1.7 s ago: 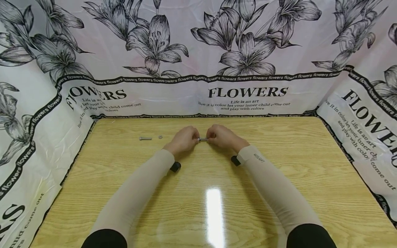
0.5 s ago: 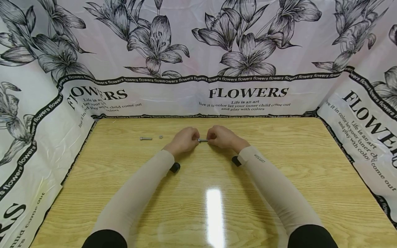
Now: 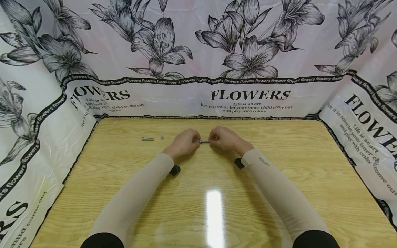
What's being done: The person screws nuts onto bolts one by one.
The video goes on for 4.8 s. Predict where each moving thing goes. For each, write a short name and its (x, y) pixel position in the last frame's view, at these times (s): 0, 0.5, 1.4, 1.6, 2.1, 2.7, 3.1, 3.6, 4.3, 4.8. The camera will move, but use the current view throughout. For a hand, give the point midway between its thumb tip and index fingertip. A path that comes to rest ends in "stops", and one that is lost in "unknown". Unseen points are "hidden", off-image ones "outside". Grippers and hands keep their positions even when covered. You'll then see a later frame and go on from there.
left hand: (203, 142) (199, 143) (188, 146) (184, 147) (175, 147) (162, 143) (155, 141) (148, 138) stops
right hand: (213, 142) (214, 141) (210, 144) (206, 144) (195, 144) (184, 141) (179, 140) (175, 137) (172, 138) (166, 137)

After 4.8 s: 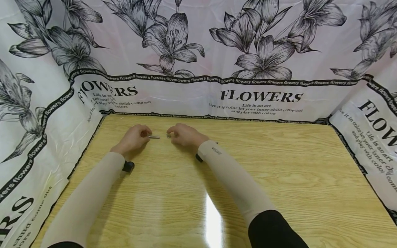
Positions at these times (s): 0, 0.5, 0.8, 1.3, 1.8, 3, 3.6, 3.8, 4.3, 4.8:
silver bolt: (154, 137) (153, 137) (153, 137) (154, 137) (155, 136) (181, 141) (195, 145) (198, 145) (204, 146) (207, 147)
silver hex nut: (169, 136) (169, 137) (170, 138) (171, 138) (172, 137) (197, 140) (206, 143) (207, 144) (211, 145) (214, 147)
left hand: (154, 136) (154, 136) (153, 137) (154, 137) (154, 136) (180, 142) (192, 146) (195, 147) (201, 148) (204, 149)
right hand: (173, 136) (173, 140) (173, 141) (176, 141) (176, 137) (200, 141) (209, 143) (210, 144) (213, 146) (216, 147)

